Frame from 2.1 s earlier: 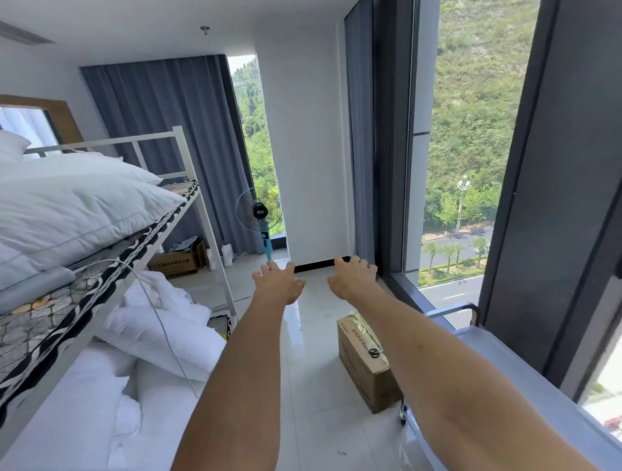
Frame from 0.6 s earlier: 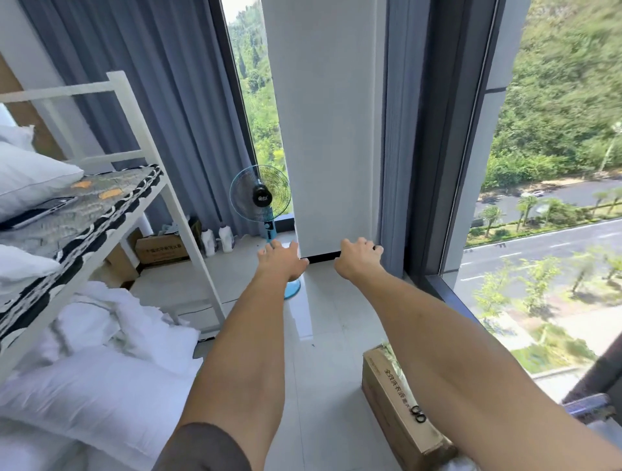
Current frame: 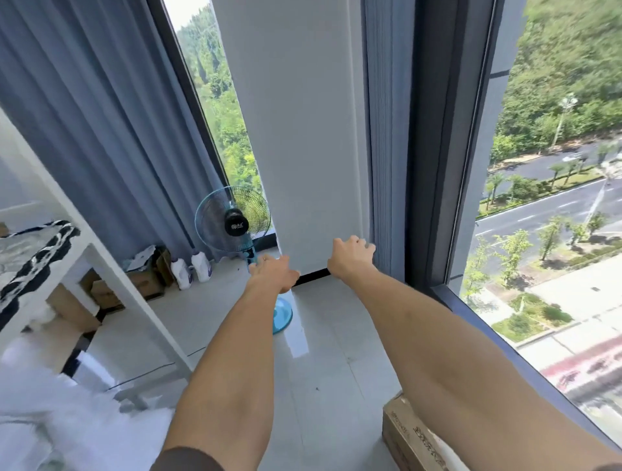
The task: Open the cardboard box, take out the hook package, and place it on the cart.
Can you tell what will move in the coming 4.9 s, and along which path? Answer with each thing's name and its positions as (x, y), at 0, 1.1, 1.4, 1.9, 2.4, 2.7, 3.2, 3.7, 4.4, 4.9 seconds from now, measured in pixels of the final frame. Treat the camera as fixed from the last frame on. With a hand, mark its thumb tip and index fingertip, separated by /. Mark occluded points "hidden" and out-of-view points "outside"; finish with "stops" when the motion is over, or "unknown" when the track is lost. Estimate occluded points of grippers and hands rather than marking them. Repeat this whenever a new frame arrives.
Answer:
black-handled scissors: outside outside outside outside (460, 461) (456, 446) (448, 423) (438, 427) (427, 401) (419, 403)
left hand: (293, 273)/(282, 264) (498, 271)/(501, 254) (525, 252)/(524, 240) (462, 344)/(469, 336) (444, 419)/(451, 417) (433, 434)/(438, 433) (448, 410)/(447, 419) (429, 410)/(433, 415) (408, 390)/(405, 388) (404, 388)/(405, 390)
right hand: (340, 259)/(342, 252) (545, 305)/(567, 289) (536, 314)/(560, 296) (481, 398)/(496, 396) (467, 469)/outside outside (452, 415)/(456, 423) (442, 426)/(440, 431) (435, 410)/(430, 402) (420, 401)/(417, 400)

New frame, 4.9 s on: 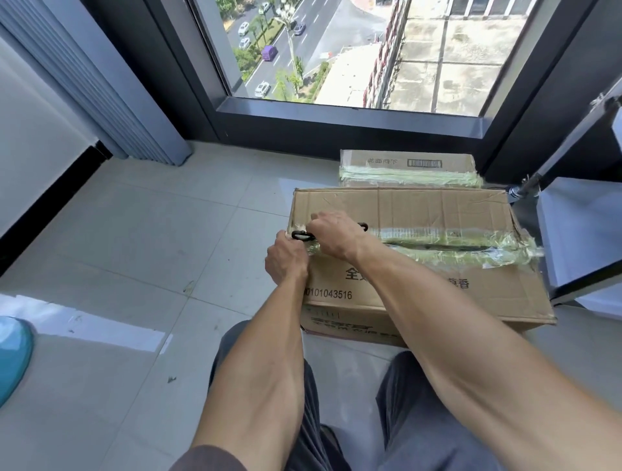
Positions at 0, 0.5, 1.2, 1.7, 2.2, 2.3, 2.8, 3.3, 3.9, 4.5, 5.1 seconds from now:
black-handled scissors: (323, 233) (346, 236) (385, 237) (439, 243) (495, 236) (522, 238) (541, 235) (617, 240) (492, 193) (453, 251) (422, 204)
large cardboard box: (408, 262) (408, 262) (408, 262) (408, 262) (408, 262) (408, 262) (399, 274) (397, 273) (396, 275) (397, 262) (389, 248)
left hand: (284, 238)/(287, 240) (290, 247)/(289, 245) (333, 236)/(336, 235) (334, 255)/(337, 251) (390, 247)/(390, 251) (395, 239)/(390, 251) (400, 235)/(397, 251) (398, 236)/(387, 226) (408, 241)/(410, 244) (359, 198)/(351, 174) (352, 208)/(346, 168)
right hand: (322, 228)/(316, 233) (334, 228)/(331, 237) (371, 229)/(368, 235) (423, 238)/(416, 244) (459, 235)/(448, 237) (482, 239)/(473, 239) (507, 231)/(503, 221) (587, 251)/(571, 240) (477, 207)/(500, 183) (476, 218)/(490, 207) (437, 188)/(446, 169)

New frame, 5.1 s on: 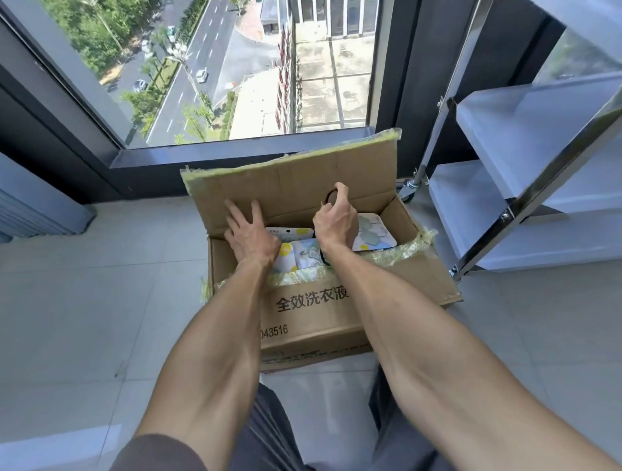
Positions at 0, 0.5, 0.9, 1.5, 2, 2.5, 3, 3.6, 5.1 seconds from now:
black-handled scissors: (328, 221) (327, 234) (327, 217) (323, 214) (297, 181) (294, 188) (301, 188) stops
large cardboard box: (316, 267) (324, 281) (324, 283) (319, 279) (319, 279) (315, 280) (314, 278) (323, 290) (311, 275)
pack of round blue hooks: (283, 258) (283, 258) (283, 258) (283, 258) (283, 258) (283, 258) (283, 258) hidden (279, 288)
left hand: (269, 240)/(251, 203) (267, 231)/(257, 223) (292, 238)/(300, 256) (329, 242)/(331, 247) (308, 206)/(306, 204) (284, 188)/(284, 191) (286, 187)/(289, 184) (278, 272)/(277, 278) (280, 293)/(272, 296)
right hand: (336, 205)/(339, 185) (346, 207)/(344, 196) (359, 207)/(357, 201) (346, 208)/(339, 213) (319, 176)/(312, 185) (340, 190)/(337, 196) (342, 189)/(341, 187) (353, 255)/(353, 254) (338, 295)/(360, 274)

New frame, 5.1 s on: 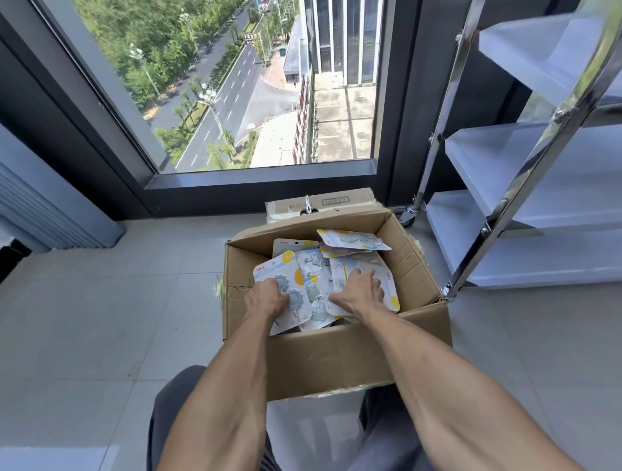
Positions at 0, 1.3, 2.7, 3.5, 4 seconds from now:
pack of round blue hooks: (284, 289) (264, 242) outside outside outside
pack of grey-blue hooks: (364, 283) (340, 248) outside outside outside
left hand: (284, 293)/(277, 296) (263, 260)/(264, 261) outside outside outside
right hand: (336, 295)/(356, 279) (353, 243)/(352, 229) outside outside outside

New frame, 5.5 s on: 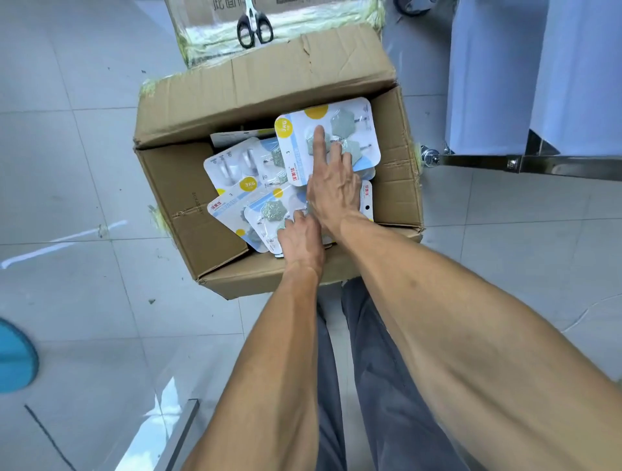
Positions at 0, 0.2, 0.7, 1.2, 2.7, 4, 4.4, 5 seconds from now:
pack of green hexagonal hooks: (284, 216) (286, 214) (280, 215) (283, 219) (283, 220) (291, 198) (292, 182) (280, 202)
pack of green hexagonal hooks: (328, 140) (330, 143) (318, 184) (342, 205) (340, 204) (358, 209) (356, 210) (353, 201)
left hand: (302, 236)/(307, 222) (295, 239)/(302, 229) (308, 235)/(305, 231) (311, 234)/(304, 231) (292, 238)/(294, 219) (274, 196)/(259, 196) (302, 191)/(285, 188) (273, 204)/(266, 208)
right hand: (326, 177)/(325, 132) (341, 162)/(340, 147) (335, 187)/(331, 175) (355, 213)/(363, 200) (359, 222)/(357, 207) (337, 225)/(347, 213) (356, 221)/(368, 210) (352, 206)/(357, 209)

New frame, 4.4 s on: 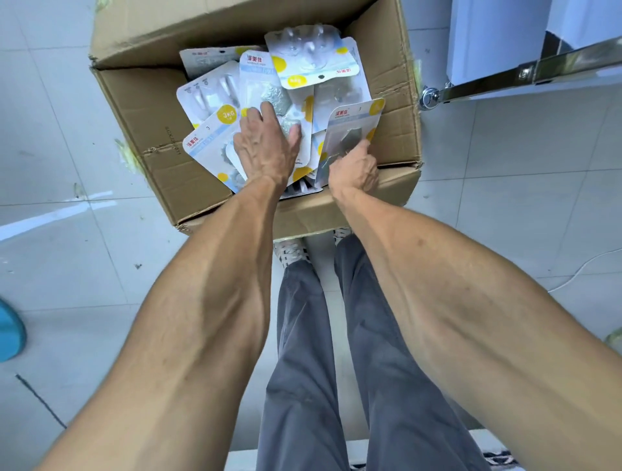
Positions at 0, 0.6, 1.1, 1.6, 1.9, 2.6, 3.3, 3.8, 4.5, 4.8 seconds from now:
pack of green hexagonal hooks: (275, 107) (260, 121) hidden hidden hidden hidden hidden hidden hidden hidden
pack of green hexagonal hooks: (348, 139) (344, 115) hidden hidden hidden hidden hidden hidden hidden hidden
left hand: (288, 121)/(269, 119) (254, 131)/(247, 138) unknown
right hand: (348, 158)/(361, 146) (343, 132)/(349, 138) unknown

